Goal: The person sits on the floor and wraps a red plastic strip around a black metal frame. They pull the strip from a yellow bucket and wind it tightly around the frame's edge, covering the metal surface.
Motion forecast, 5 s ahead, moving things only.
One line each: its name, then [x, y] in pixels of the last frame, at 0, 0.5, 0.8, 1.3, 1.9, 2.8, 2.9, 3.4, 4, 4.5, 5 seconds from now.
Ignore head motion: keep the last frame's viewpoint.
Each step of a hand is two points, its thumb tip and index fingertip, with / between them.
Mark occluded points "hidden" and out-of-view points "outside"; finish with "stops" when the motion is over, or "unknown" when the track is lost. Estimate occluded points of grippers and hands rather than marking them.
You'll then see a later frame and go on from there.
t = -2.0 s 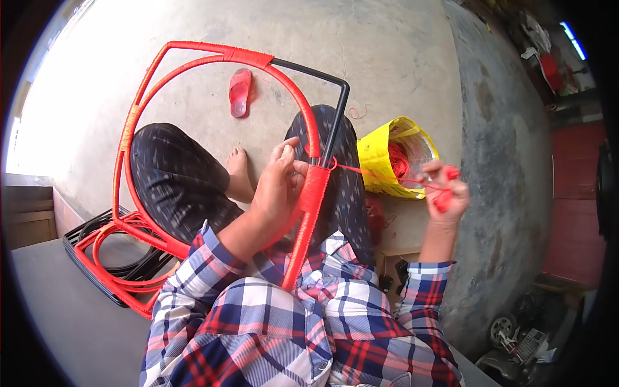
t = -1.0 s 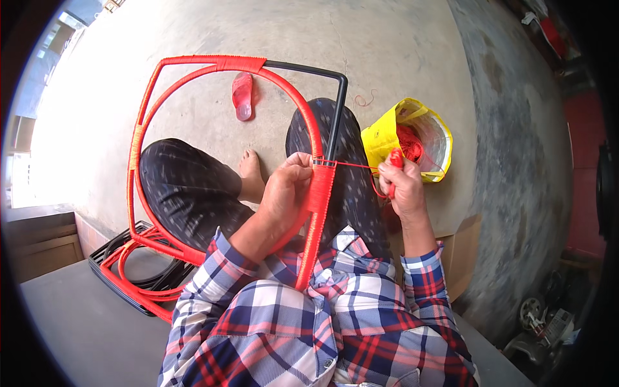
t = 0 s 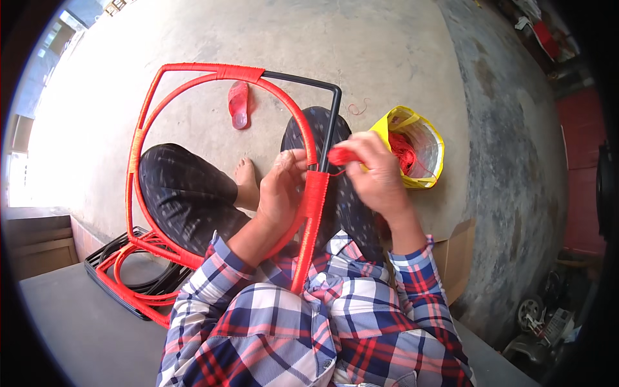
bundle of red plastic strip: [343, 156] [334, 157] [353, 160] [395, 154] [435, 169] [294, 164] [293, 163] [424, 180] [382, 158] [377, 189] [377, 192]
left hand: [286, 152]/[307, 154] [306, 167]/[306, 165] [307, 171]/[309, 162] [311, 172]/[308, 168] [311, 174]/[309, 172] [288, 162]/[293, 165] [286, 162]/[292, 166] [285, 155]/[300, 153] [305, 169]/[317, 166] [309, 165]/[315, 164] [309, 166]/[315, 164]
right hand: [351, 161]/[345, 144] [324, 177]/[327, 168] [367, 181]/[369, 175] [400, 167]/[398, 153] [451, 171]/[425, 155] [340, 157]/[355, 115] [315, 164]/[318, 128] [434, 153]/[420, 152] [367, 155]/[374, 169] [365, 187]/[371, 199] [364, 192]/[369, 200]

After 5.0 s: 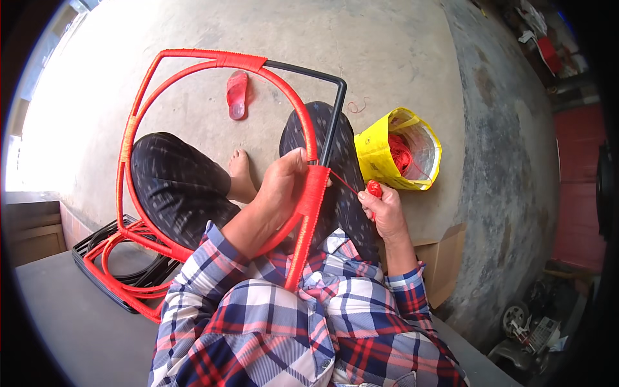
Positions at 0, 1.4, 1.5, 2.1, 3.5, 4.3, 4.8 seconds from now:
bundle of red plastic strip: [374, 193] [424, 185] [424, 174] [403, 163] [304, 171] [366, 171] [392, 169]
left hand: [308, 164]/[314, 162] [306, 161]/[310, 153] [306, 161]/[310, 154] [307, 167]/[306, 165] [287, 155]/[292, 163] [290, 149]/[313, 154] [306, 160]/[312, 161]
right hand: [360, 193]/[365, 201] [426, 181]/[424, 173] [425, 172]/[424, 160] [389, 175]/[396, 167] [310, 171]/[308, 149] [356, 171]/[347, 165] [372, 172]/[378, 184]

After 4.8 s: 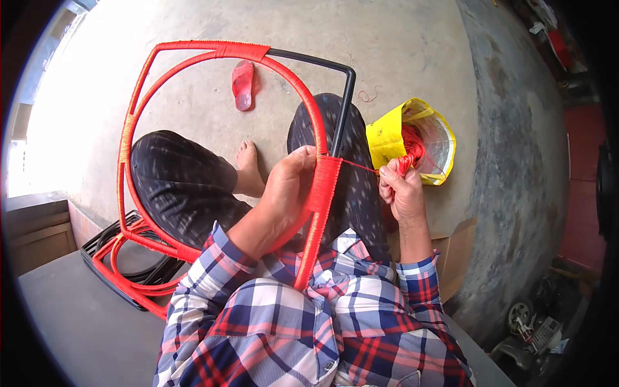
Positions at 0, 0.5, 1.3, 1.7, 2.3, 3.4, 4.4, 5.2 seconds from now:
black metal frame with red-wrapped ring: [324, 183] [326, 194] [321, 186] [321, 187] [320, 183] [322, 184] [324, 184] [320, 195]
bundle of red plastic strip: [404, 164] [395, 184] [301, 146] [301, 148] [290, 144] [451, 189] [502, 177] [309, 158]
left hand: [314, 155]/[320, 156] [319, 162]/[320, 160] [300, 156]/[305, 145] [309, 156]/[315, 141] [293, 146]/[291, 143] [314, 152]/[320, 144] [315, 156]/[322, 154] [299, 153]/[303, 162]
right hand: [383, 167]/[389, 179] [376, 183]/[380, 195] [343, 147]/[348, 132] [378, 143]/[375, 138] [348, 155]/[342, 154] [458, 184]/[454, 164] [504, 165]/[498, 153] [322, 164]/[318, 143]

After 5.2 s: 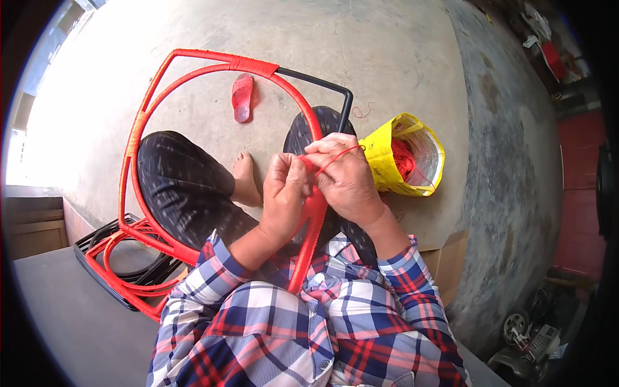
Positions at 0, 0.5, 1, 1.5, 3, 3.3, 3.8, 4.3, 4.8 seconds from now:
bundle of red plastic strip: [307, 165] [448, 170] [398, 159] [387, 178] [294, 152] [295, 154] [296, 155] [298, 154] [344, 155]
left hand: [297, 160]/[301, 169] [299, 144]/[318, 144] [310, 166]/[322, 163] [313, 163]/[321, 164] [304, 158]/[310, 163] [305, 154]/[313, 157] [308, 157]/[316, 157] [310, 158]/[317, 154] [315, 160]/[321, 157]
right hand: [318, 171]/[315, 151] [442, 164]/[434, 150] [380, 162]/[381, 170] [376, 176]/[377, 182] [361, 163]/[360, 164] [339, 179]/[345, 176] [346, 171]/[347, 163] [337, 164]/[340, 144] [351, 158]/[351, 147]

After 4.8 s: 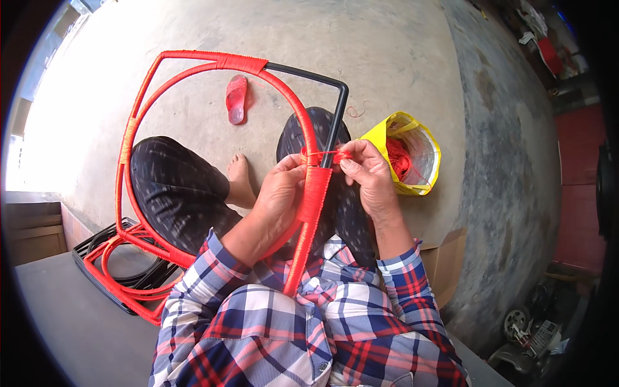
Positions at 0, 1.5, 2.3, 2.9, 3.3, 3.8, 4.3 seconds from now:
bundle of red plastic strip: [339, 157] [400, 172] [462, 185] [348, 202] [294, 169] [353, 176] [370, 179]
left hand: [308, 162]/[315, 159] [309, 166]/[320, 166] [309, 163]/[321, 166] [314, 167]/[319, 165] [286, 160]/[294, 164] [287, 158]/[295, 165] [306, 170]/[312, 164]
right hand: [345, 160]/[345, 148] [387, 179]/[391, 170] [470, 165]/[463, 163] [340, 202]/[335, 185] [339, 165]/[349, 134] [358, 177]/[359, 175] [358, 175]/[361, 177]

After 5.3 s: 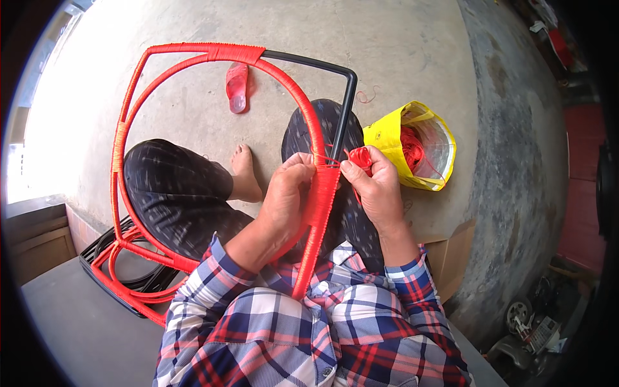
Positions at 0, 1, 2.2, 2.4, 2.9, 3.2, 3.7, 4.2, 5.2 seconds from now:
bundle of red plastic strip: [360, 162] [362, 173] [381, 177] [386, 177] [401, 169] [385, 145] [338, 132] [342, 147] [530, 237]
left hand: [311, 167]/[321, 166] [312, 172]/[315, 165] [312, 164]/[319, 160] [313, 166]/[317, 158] [303, 146]/[325, 153] [291, 145]/[318, 141] [290, 153]/[310, 125] [302, 148]/[335, 152] [322, 152]/[329, 163]
right hand: [345, 161]/[348, 166] [347, 173]/[352, 184] [370, 175]/[374, 182] [376, 173]/[380, 182] [392, 160]/[390, 161] [389, 142]/[387, 127] [328, 137]/[324, 111] [344, 164]/[352, 149] [543, 235]/[550, 210]

